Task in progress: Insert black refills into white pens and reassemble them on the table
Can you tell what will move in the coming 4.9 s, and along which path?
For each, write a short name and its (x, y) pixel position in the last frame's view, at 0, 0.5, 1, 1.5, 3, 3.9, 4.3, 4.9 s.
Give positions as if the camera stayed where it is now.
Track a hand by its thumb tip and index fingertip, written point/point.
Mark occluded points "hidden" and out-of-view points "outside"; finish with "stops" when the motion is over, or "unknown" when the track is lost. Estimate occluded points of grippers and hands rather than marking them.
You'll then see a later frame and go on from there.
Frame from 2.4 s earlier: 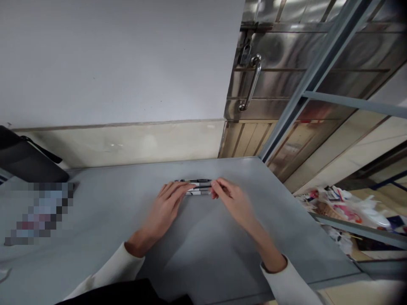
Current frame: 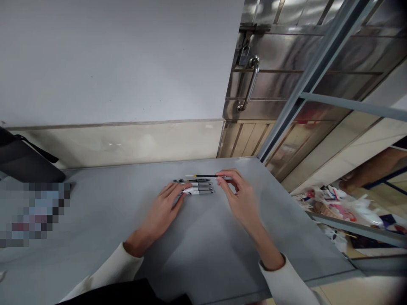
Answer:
black pen refill: (205, 175) (205, 175) (206, 176) (211, 181) (201, 184) hidden hidden hidden
left hand: (186, 194)/(193, 187) (185, 194)/(194, 187) (185, 193)/(194, 187) (181, 187)/(189, 182) (185, 190)/(189, 184) (189, 196)/(193, 191) stops
right hand: (219, 177)/(216, 176) (220, 175)/(217, 176) (221, 175)/(219, 181) (228, 171)/(228, 195) (219, 177)/(217, 177) (201, 191)/(201, 189) (205, 187)/(202, 184) (207, 189)/(202, 187)

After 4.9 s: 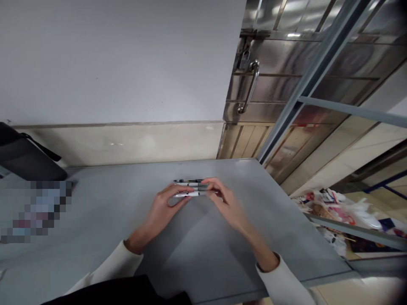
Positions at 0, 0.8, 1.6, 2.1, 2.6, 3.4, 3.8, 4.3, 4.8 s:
white pen with grey grip: (192, 194) (193, 195) (185, 203) (209, 177) (218, 176) (218, 177) (219, 175) (218, 177) (221, 175)
left hand: (190, 197)/(194, 191) (191, 197)/(194, 191) (189, 192)/(189, 194) (181, 183)/(192, 191) stops
right hand: (207, 188)/(202, 187) (204, 189)/(201, 190) (193, 191)/(189, 188) (212, 156)/(208, 161) (230, 154)/(229, 163) (231, 155)/(229, 161) stops

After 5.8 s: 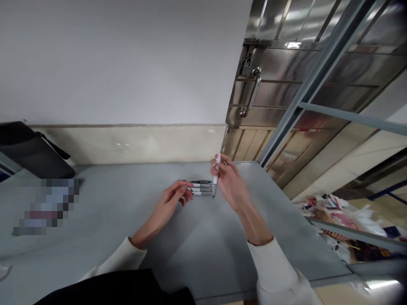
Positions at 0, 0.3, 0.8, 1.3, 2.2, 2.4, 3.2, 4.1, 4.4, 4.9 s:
white pen with grey grip: (216, 176) (192, 184) (196, 209) (192, 222) (195, 222) stops
left hand: (187, 185)/(193, 187) (191, 189)/(188, 179) (185, 211)/(183, 213) (181, 224)/(180, 224) (188, 197)/(190, 196) (188, 196)/(190, 195) (185, 188)/(189, 194) (188, 191)/(187, 202) (188, 190)/(185, 203) (186, 188)/(183, 201)
right hand: (219, 162)/(219, 159) (194, 182)/(197, 183) (211, 210)/(211, 211) (205, 222)/(206, 223) (208, 193)/(206, 193) (208, 192)/(206, 191) (209, 187)/(206, 192) (211, 194)/(210, 193) (212, 192)/(209, 196) (209, 191)/(206, 190)

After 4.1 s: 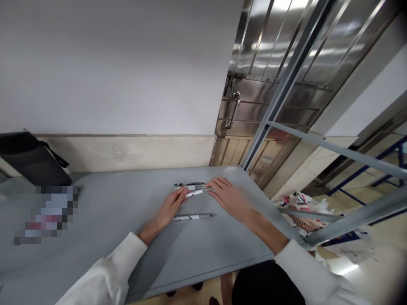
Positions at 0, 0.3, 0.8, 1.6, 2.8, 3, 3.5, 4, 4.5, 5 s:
white pen with grey grip: (196, 193) (197, 193) (194, 190) (197, 192) (196, 192) (196, 193) (193, 190) (187, 186) stops
left hand: (188, 190)/(187, 200) (188, 190)/(185, 201) (186, 189)/(183, 200) (188, 191)/(188, 200) (188, 191)/(187, 202) (188, 191)/(186, 202) (186, 189)/(185, 200) (183, 187)/(184, 186) stops
right hand: (207, 191)/(206, 191) (208, 190)/(205, 193) (205, 190)/(202, 190) (205, 191)/(203, 193) (204, 193)/(201, 192) (203, 192)/(201, 193) (206, 190)/(205, 189) (215, 181)/(211, 183) (216, 182)/(212, 185) (217, 180)/(214, 187)

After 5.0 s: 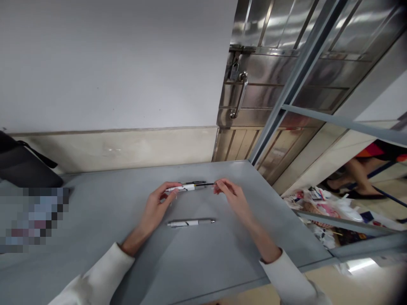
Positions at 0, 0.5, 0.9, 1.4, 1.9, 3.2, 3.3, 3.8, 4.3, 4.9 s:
right hand: (217, 180)/(215, 188) (221, 179)/(219, 179) (220, 180)/(218, 180) (221, 179)/(218, 181) (223, 177)/(219, 185) (223, 177)/(220, 187) (222, 178)/(220, 185) (220, 179)/(219, 181) (224, 177)/(223, 188) (216, 182)/(215, 190)

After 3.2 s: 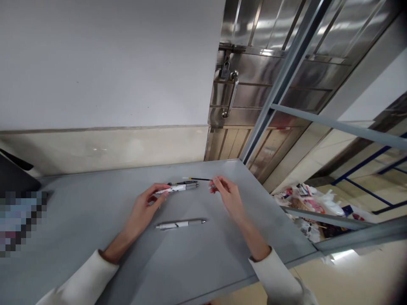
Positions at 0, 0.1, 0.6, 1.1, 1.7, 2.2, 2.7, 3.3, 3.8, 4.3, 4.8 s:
white pen with grey grip: (173, 189) (173, 189) (173, 189) (173, 189) (174, 191) (175, 192) (174, 191) (176, 192) (181, 197) stops
black pen refill: (199, 179) (199, 178) (199, 180) (201, 183) (195, 186) (192, 190) (190, 188) (192, 190) hidden hidden hidden
left hand: (168, 191)/(171, 189) (168, 191)/(171, 189) (166, 190)/(169, 188) (167, 190)/(169, 188) (170, 193)/(173, 191) (171, 195)/(173, 193) (170, 194)/(172, 192) (172, 195)/(174, 194) (174, 198)/(177, 197) stops
right hand: (214, 176)/(211, 187) (212, 177)/(210, 184) (211, 179)/(210, 181) (214, 176)/(214, 188) (206, 182)/(206, 190) (199, 186)/(197, 192) (206, 180)/(205, 181) (198, 188)/(197, 189) (195, 190)/(194, 193) stops

